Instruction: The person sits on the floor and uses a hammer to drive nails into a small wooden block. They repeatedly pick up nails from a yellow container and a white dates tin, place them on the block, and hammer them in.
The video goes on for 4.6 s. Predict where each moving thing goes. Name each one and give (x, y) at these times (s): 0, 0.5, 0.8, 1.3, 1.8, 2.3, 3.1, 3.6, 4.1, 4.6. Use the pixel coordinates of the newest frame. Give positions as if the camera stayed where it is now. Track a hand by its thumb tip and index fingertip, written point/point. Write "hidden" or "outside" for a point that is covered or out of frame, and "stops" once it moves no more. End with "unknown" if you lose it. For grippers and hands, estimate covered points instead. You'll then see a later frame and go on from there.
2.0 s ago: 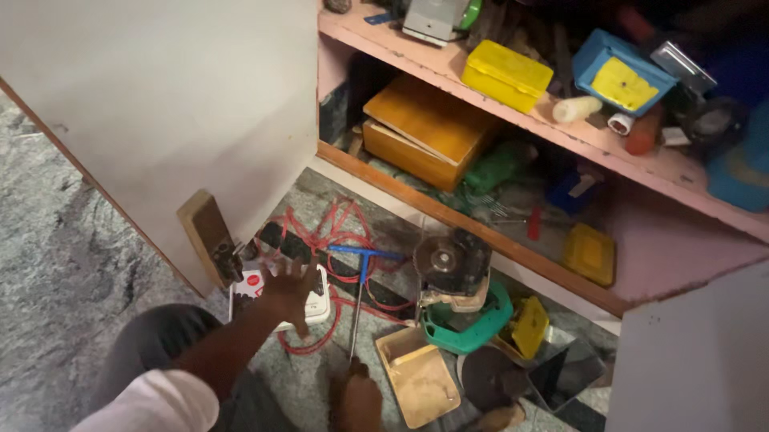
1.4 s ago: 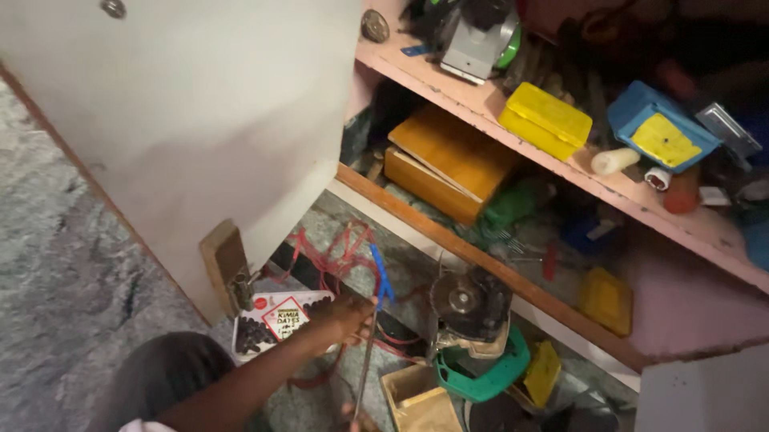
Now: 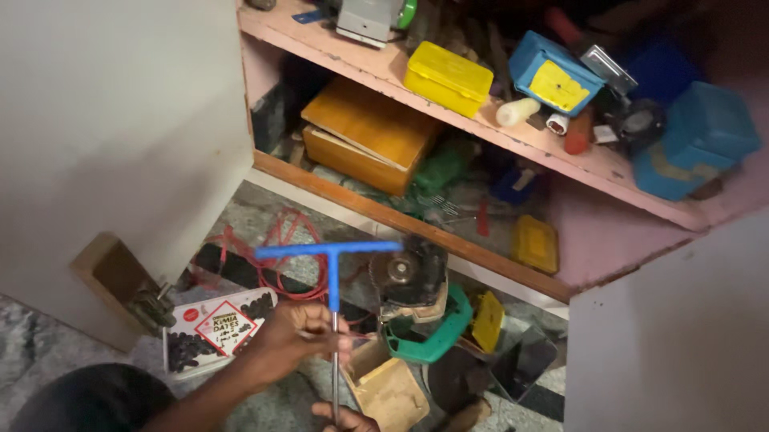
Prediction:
blue T-handle socket wrench: (335, 342) (320, 329) (321, 333) (314, 347) (318, 334) (300, 343) (303, 333) stops
small wooden block stand: (387, 386) (387, 386) (387, 386) (387, 386) (387, 386) (387, 386) (345, 379) (325, 389) (354, 379) (354, 376)
wooden-handled chisel: (454, 426) (454, 426) (454, 426) (454, 426) (454, 426) (454, 426) outside outside outside (427, 425)
left hand: (346, 341)/(352, 335) (332, 314)/(332, 322) (328, 323)/(332, 315) (313, 344)/(320, 314) (315, 345)/(317, 302) (309, 356)/(308, 327) (340, 359)/(348, 349) (323, 405)/(347, 388) outside/(378, 416) (367, 418)/(371, 410)

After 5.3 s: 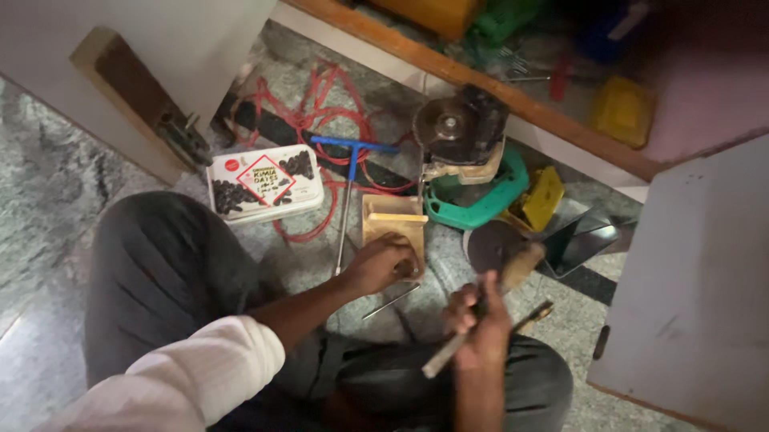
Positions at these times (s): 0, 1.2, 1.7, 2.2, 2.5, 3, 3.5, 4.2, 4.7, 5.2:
wooden-handled chisel: (483, 308) (449, 283) (433, 284) (437, 277) (437, 277) (437, 277) (437, 277) hidden hidden hidden
yellow hinged nail box: (537, 199) (537, 199) (537, 199) (537, 199) (527, 201) (531, 209) (523, 207) (526, 210) (524, 211) (518, 207)
left hand: (406, 278)/(414, 273) (402, 277)/(408, 270) (400, 286)/(404, 273) (380, 307)/(406, 278) (414, 296)/(426, 284) (413, 290)/(413, 284) (429, 292)/(435, 282) (521, 193)/(521, 184) (520, 197)/(521, 196) (486, 203)/(484, 188)
right hand: (479, 286)/(474, 293) (435, 282)/(431, 288) (428, 285)/(439, 273) (458, 258)/(468, 264) (514, 219)/(540, 197) (557, 225)/(562, 208) (559, 227)/(566, 215) (559, 222)/(563, 216) (555, 223)/(562, 216) (553, 221)/(561, 213)

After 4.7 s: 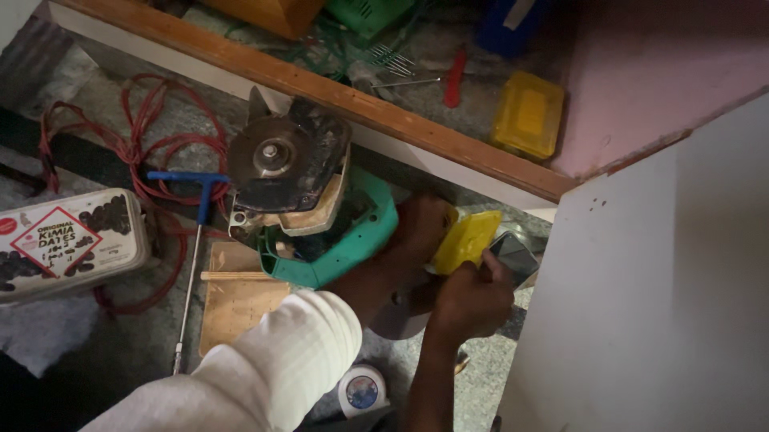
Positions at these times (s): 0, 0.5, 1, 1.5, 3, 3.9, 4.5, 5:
left hand: (448, 222)/(450, 220) (404, 234)/(399, 216) (434, 212)/(435, 214) (436, 209)/(439, 211) (420, 228)/(421, 228) (418, 227)/(430, 232) (438, 210)/(428, 208) (412, 213)/(408, 214)

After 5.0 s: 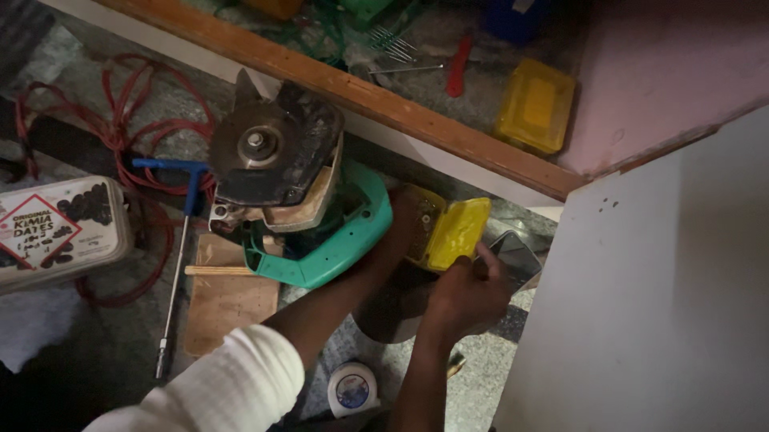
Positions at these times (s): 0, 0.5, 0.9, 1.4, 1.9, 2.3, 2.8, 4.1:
yellow hinged nail box: (443, 230) (442, 229) (444, 228) (442, 226) (440, 225) (437, 228) (439, 224) (446, 277)
left hand: (414, 206)/(410, 207) (398, 207)/(394, 210) (393, 197)/(389, 200) (394, 196)/(391, 201) (390, 223)/(390, 229) (380, 242)/(382, 250) (392, 192)/(396, 201) (238, 349)/(252, 342)
right hand: (466, 259)/(479, 245) (466, 261)/(477, 245) (467, 258)/(479, 243) (463, 257)/(478, 243) (465, 258)/(478, 242) (464, 258)/(476, 243) (461, 255)/(474, 241) (423, 336)/(431, 321)

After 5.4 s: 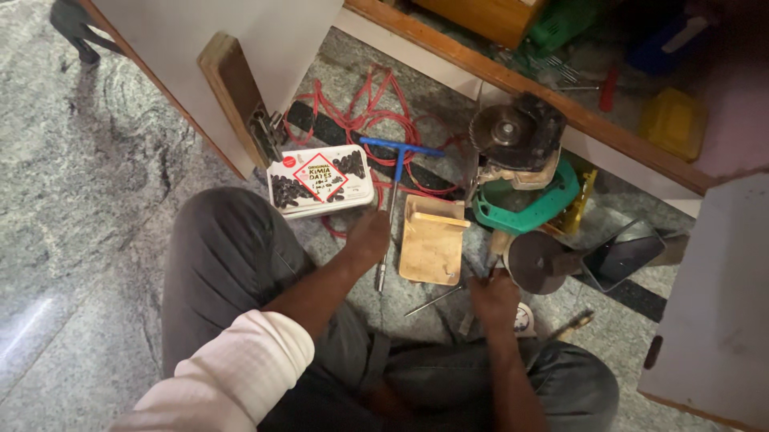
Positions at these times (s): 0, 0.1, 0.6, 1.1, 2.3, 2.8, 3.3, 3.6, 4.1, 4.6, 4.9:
wooden-handled chisel: (485, 280) (485, 280) (483, 276) (485, 278) (467, 306) (473, 299) (465, 303) stops
left hand: (384, 221)/(386, 226) (379, 231)/(379, 231) (379, 231)/(378, 226) (407, 244)/(405, 233) (431, 237)/(438, 231) (431, 242)/(433, 226) (430, 245)/(423, 219) (436, 242)/(426, 227) stops
right hand: (472, 278)/(489, 278) (472, 278)/(488, 279) (466, 278)/(490, 275) (483, 275)/(482, 279) (457, 330)/(459, 312) (474, 325)/(482, 297) (464, 327)/(471, 302) (461, 327)/(470, 302) (458, 326)/(467, 296) (461, 322)/(472, 293) (457, 327)/(467, 300)

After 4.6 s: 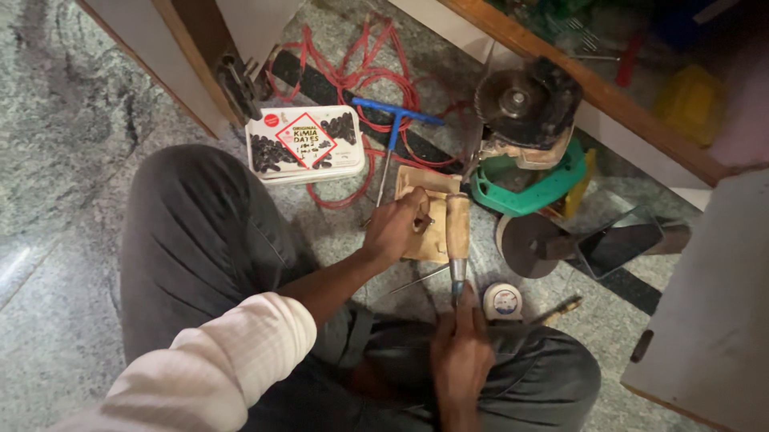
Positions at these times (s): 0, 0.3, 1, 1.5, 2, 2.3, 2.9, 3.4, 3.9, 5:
wooden-handled chisel: (458, 288) (451, 288) (465, 293) (465, 292) (467, 289) (467, 289) (467, 288) (465, 288) (458, 293) (452, 302)
left hand: (421, 216)/(420, 206) (425, 221)/(422, 209) (366, 206)/(365, 204) (365, 209)/(365, 205) (409, 228)/(409, 218) (421, 225)/(424, 220) (430, 233)/(427, 229) (428, 238)/(429, 233) (424, 236)/(425, 220) (415, 238)/(419, 217)
right hand: (449, 311)/(463, 282) (445, 316)/(457, 288) (457, 314)/(476, 295) (457, 310)/(476, 290) (459, 309)/(475, 289) (459, 307)/(477, 287) (459, 308)/(474, 286) (458, 306)/(473, 286) (453, 315)/(461, 301) (445, 324)/(454, 327)

